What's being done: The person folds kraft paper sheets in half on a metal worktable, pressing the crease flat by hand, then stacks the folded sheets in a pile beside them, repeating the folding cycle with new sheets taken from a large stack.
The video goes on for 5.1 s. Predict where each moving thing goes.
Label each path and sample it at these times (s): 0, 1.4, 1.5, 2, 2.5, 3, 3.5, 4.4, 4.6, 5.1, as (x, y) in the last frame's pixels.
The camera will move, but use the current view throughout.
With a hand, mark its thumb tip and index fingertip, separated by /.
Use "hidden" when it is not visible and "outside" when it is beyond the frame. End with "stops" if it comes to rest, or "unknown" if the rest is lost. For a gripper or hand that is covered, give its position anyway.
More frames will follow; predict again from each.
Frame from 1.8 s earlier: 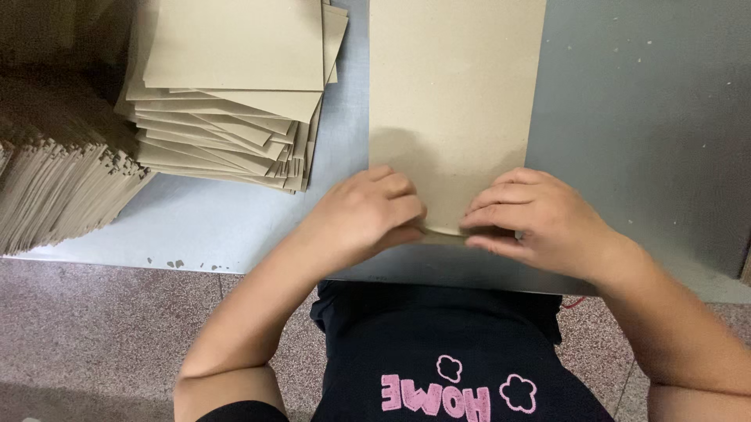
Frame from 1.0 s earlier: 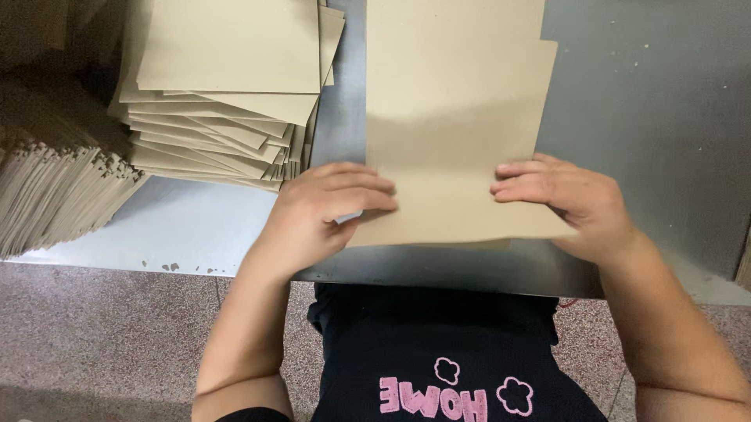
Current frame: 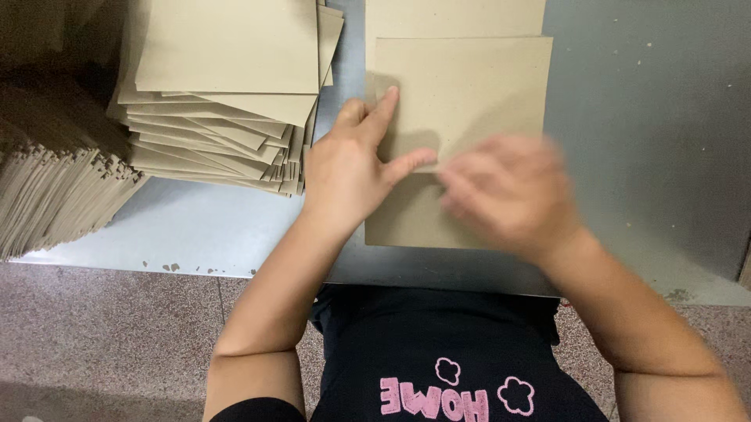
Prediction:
kraft paper sheet: (461, 105) (230, 51) (234, 41) stops
kraft paper sheet: hidden (451, 111) (451, 111) (452, 110) (451, 105) (454, 113) (448, 100) (438, 82) (438, 82) (343, 49)
left hand: (428, 155)/(390, 91) (199, 124)/(217, 86) (239, 139)/(244, 101) (409, 254)/(412, 225) (405, 261)/(408, 206) (390, 165)/(377, 157) (391, 138)/(384, 124) (421, 172)/(444, 134) (424, 169)/(441, 118) (205, 75)/(244, 26)
right hand: (444, 197)/(439, 173) (475, 249)/(464, 223) (474, 248)/(463, 224) (476, 248)/(462, 221) (508, 225)/(497, 211) (519, 160)/(541, 129) (511, 137)/(586, 62) (460, 248)/(463, 228) (460, 246)/(462, 223) (460, 240)/(459, 224)

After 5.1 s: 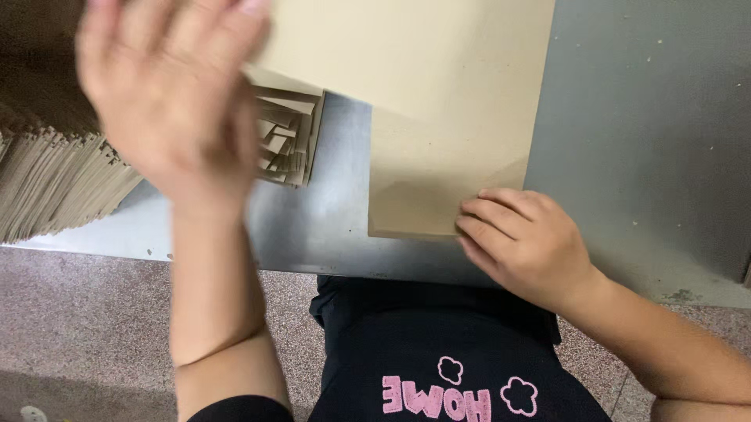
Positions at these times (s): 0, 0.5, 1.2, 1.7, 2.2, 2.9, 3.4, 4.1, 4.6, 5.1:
kraft paper sheet: (352, 41) (246, 14) (246, 14) (246, 14) (246, 14) hidden hidden hidden hidden hidden
kraft paper sheet: (455, 110) (442, 164) (430, 128) (421, 128) (424, 124) (255, 37) (261, 27) stops
kraft paper sheet: hidden hidden hidden hidden hidden (455, 106) (455, 108) (455, 110) (456, 108) (457, 133)
left hand: (215, 62)/(255, 13) (373, 221)/(396, 204) (393, 161)/(379, 146) (396, 159)/(378, 125) (396, 196)/(369, 126) (173, 54)/(152, 19) (416, 251)/(417, 223) (411, 243)/(408, 230) (408, 234)/(411, 220) (364, 179)/(394, 170)
right hand: (463, 236)/(464, 220) (493, 294)/(488, 264) (481, 159)/(524, 90) (478, 143)/(492, 102) (476, 208)/(476, 186) (459, 241)/(460, 218) (462, 242)/(463, 228) (457, 247)/(456, 224) (464, 236)/(455, 217) (528, 200)/(502, 185)

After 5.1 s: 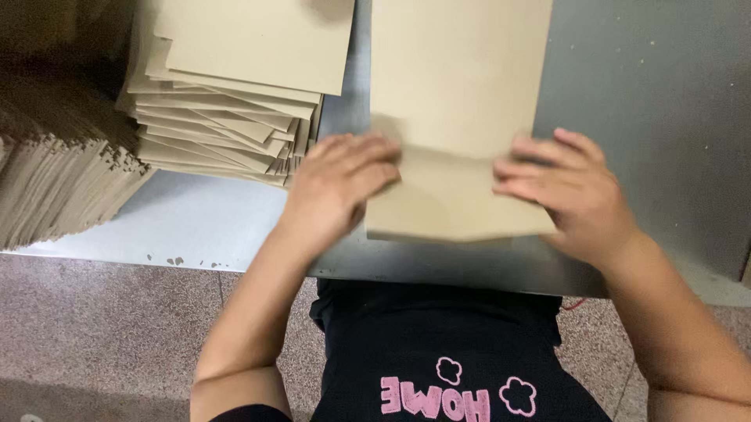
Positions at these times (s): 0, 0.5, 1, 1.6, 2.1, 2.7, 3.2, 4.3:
kraft paper sheet: (455, 135) (456, 113) (457, 104) (458, 103) (269, 45) (250, 29) stops
kraft paper sheet: hidden hidden hidden hidden (454, 105) (454, 109) (454, 132) (445, 108)
left hand: (363, 182)/(393, 173) (398, 133)/(390, 98) (421, 161)/(393, 114) (428, 174)/(445, 135) (200, 68)/(202, 57) (407, 252)/(416, 226) (386, 204)/(408, 156) (408, 161)/(381, 113)
right hand: (527, 200)/(501, 186) (512, 145)/(589, 73) (439, 203)/(440, 172) (462, 244)/(466, 222) (458, 238)/(457, 223) (461, 237)/(455, 222) (515, 202)/(486, 187) (487, 159)/(481, 139)

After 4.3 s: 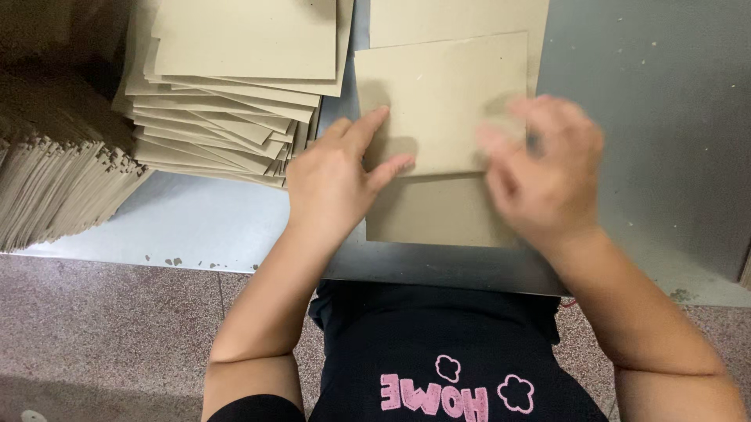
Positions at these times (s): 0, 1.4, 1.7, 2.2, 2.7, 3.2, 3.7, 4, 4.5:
kraft paper sheet: (444, 108) (256, 45) (255, 32) stops
kraft paper sheet: hidden (450, 111) (452, 113) (452, 113) (453, 111) (454, 113) (449, 144) (449, 114) (448, 102)
left hand: (407, 162)/(380, 113) (234, 99)/(243, 92) (407, 248)/(407, 224) (405, 245)/(418, 220) (406, 245)/(419, 221) (402, 238)/(409, 225) (371, 212)/(387, 193) (386, 174)/(384, 160) (393, 135)/(391, 114)
right hand: (485, 160)/(480, 140) (453, 241)/(452, 231) (459, 237)/(449, 222) (462, 249)/(447, 213) (463, 245)/(448, 211) (456, 248)/(443, 206) (475, 273)/(468, 263) (533, 238)/(520, 168) (507, 148)/(539, 84)

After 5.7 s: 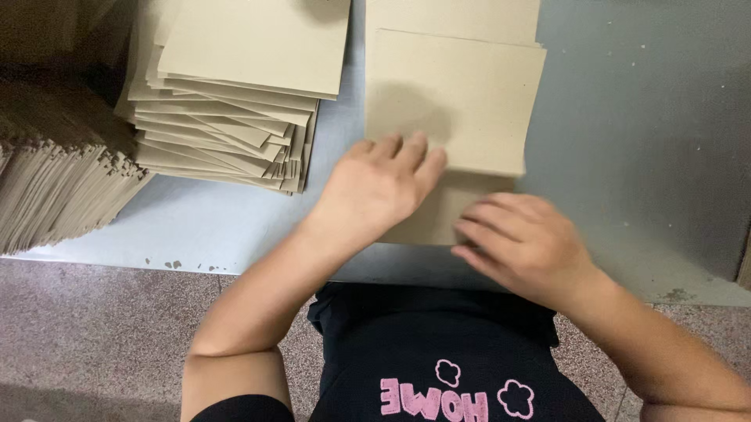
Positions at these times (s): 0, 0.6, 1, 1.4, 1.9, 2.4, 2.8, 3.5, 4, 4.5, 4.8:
kraft paper sheet: (452, 103) (247, 35) stops
kraft paper sheet: hidden (446, 115) (449, 113) (448, 116) (448, 116) (448, 117) (446, 115) (449, 134) (444, 117) stops
left hand: (416, 176)/(433, 140) (263, 120)/(275, 100) (409, 244)/(403, 232) (404, 245)/(400, 233) (403, 240)/(409, 229) (394, 250)/(404, 233) (410, 237)/(413, 220) (378, 190)/(376, 146) (388, 146)/(384, 131) (397, 176)/(365, 130) (388, 190)/(410, 155)
right hand: (464, 244)/(469, 224) (454, 239)/(452, 226) (464, 244)/(460, 231) (464, 250)/(461, 232) (464, 244)/(452, 226) (465, 251)/(459, 228) (469, 246)/(457, 224) (497, 202)/(497, 162) (500, 155)/(549, 89) (456, 200)/(451, 184) (510, 203)/(511, 190)

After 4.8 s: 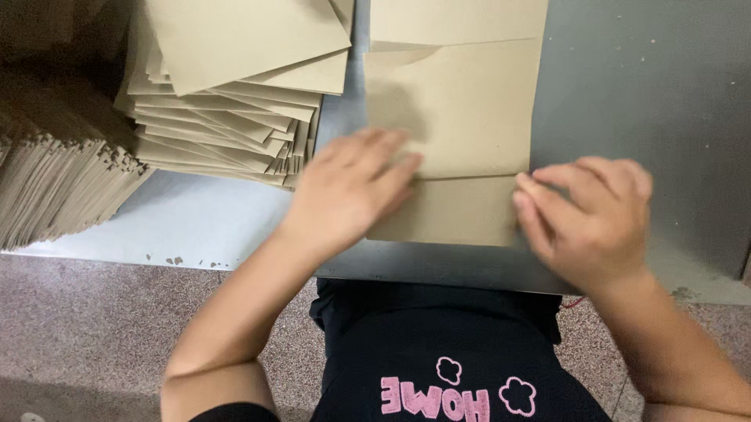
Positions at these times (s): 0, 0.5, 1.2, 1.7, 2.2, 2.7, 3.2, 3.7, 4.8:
kraft paper sheet: (451, 111) (323, 42) (255, 33) stops
kraft paper sheet: hidden (453, 112) (453, 110) (453, 106) (454, 108) (455, 107) (460, 122) (463, 99) (459, 76)
kraft paper sheet: hidden hidden hidden hidden hidden hidden (446, 214) (446, 214) (447, 182)
left hand: (391, 187)/(414, 151) (263, 66)/(272, 39) (414, 249)/(409, 232) (406, 253)/(416, 211) (407, 246)/(408, 209) (398, 241)/(404, 223) (389, 163)/(376, 158) (398, 118)/(393, 104) (426, 157)/(464, 109)
right hand: (514, 200)/(515, 187) (462, 247)/(462, 219) (462, 241)/(460, 223) (460, 255)/(455, 222) (462, 255)/(459, 220) (465, 240)/(467, 232) (513, 202)/(528, 138) (517, 134)/(569, 72) (465, 286)/(453, 238)

